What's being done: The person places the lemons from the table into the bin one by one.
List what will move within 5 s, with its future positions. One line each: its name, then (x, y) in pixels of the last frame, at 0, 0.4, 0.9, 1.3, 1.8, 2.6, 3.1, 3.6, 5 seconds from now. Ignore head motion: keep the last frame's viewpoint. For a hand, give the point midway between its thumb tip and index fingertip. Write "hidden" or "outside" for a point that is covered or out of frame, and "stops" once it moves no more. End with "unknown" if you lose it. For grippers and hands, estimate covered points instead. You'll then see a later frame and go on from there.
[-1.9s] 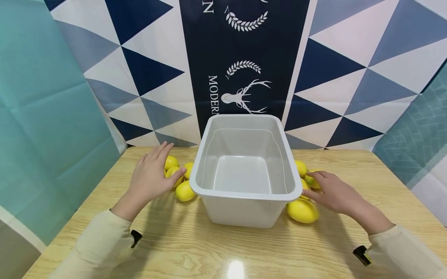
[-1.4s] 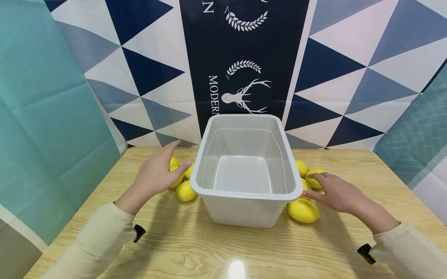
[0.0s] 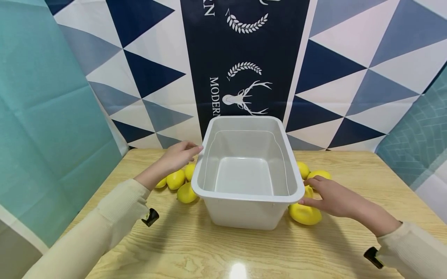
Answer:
left hand: (206, 147) (207, 144) (210, 144) (213, 147) (212, 149) (212, 151) stops
right hand: (306, 195) (304, 195) (304, 196) (303, 197) (303, 199) (304, 205) (302, 206) (301, 208) (299, 217)

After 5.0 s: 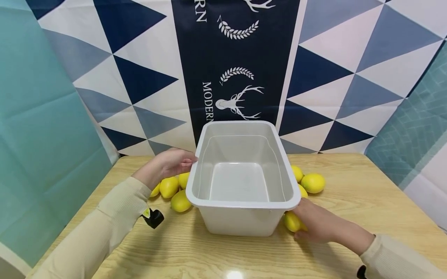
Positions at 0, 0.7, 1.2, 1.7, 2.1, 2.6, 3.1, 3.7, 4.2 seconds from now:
yellow lemon: (295, 222) (298, 222) (304, 218) (305, 208) (307, 201) (308, 192) (309, 185) (308, 168) (304, 156)
right hand: (294, 219) (297, 222) (304, 221) (304, 210) (309, 204) (309, 196) (311, 191) (309, 173) (307, 161)

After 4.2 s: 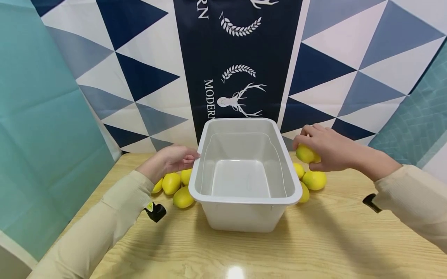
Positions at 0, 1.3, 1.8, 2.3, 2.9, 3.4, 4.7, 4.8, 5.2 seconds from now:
yellow lemon: (307, 153) (286, 128) (273, 124) (257, 123) (244, 126) (239, 135) (257, 164) stops
right hand: (310, 159) (287, 137) (273, 133) (259, 130) (246, 131) (240, 138) (246, 147) (245, 145) (252, 140)

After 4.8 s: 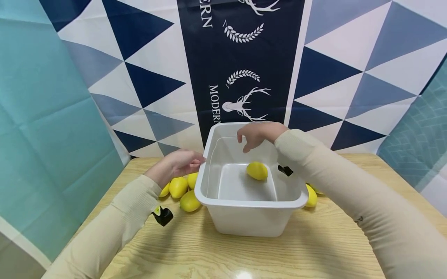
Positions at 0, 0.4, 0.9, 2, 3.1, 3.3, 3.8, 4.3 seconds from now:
right hand: (249, 148) (256, 143) (273, 141) (298, 136) (310, 159) (310, 163) (309, 170) (308, 177)

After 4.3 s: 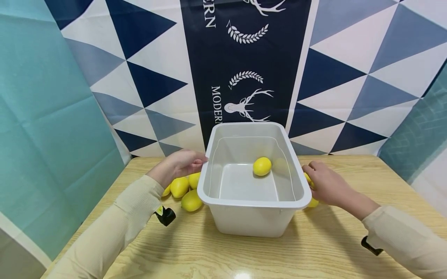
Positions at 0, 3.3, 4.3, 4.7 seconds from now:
yellow lemon: (313, 201) (311, 211) (315, 206) (316, 202)
right hand: (310, 181) (307, 210) (314, 205) (316, 200)

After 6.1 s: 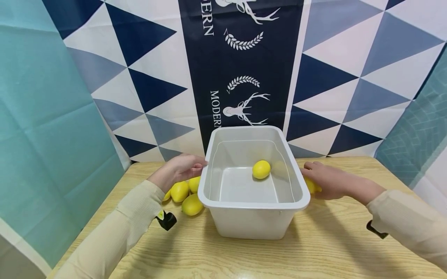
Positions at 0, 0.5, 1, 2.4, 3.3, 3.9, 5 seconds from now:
yellow lemon: (312, 186) (313, 179) (315, 173) (312, 157) (296, 143) (283, 137) (267, 138)
right hand: (311, 187) (318, 184) (319, 179) (318, 163) (302, 149) (290, 143) (269, 143)

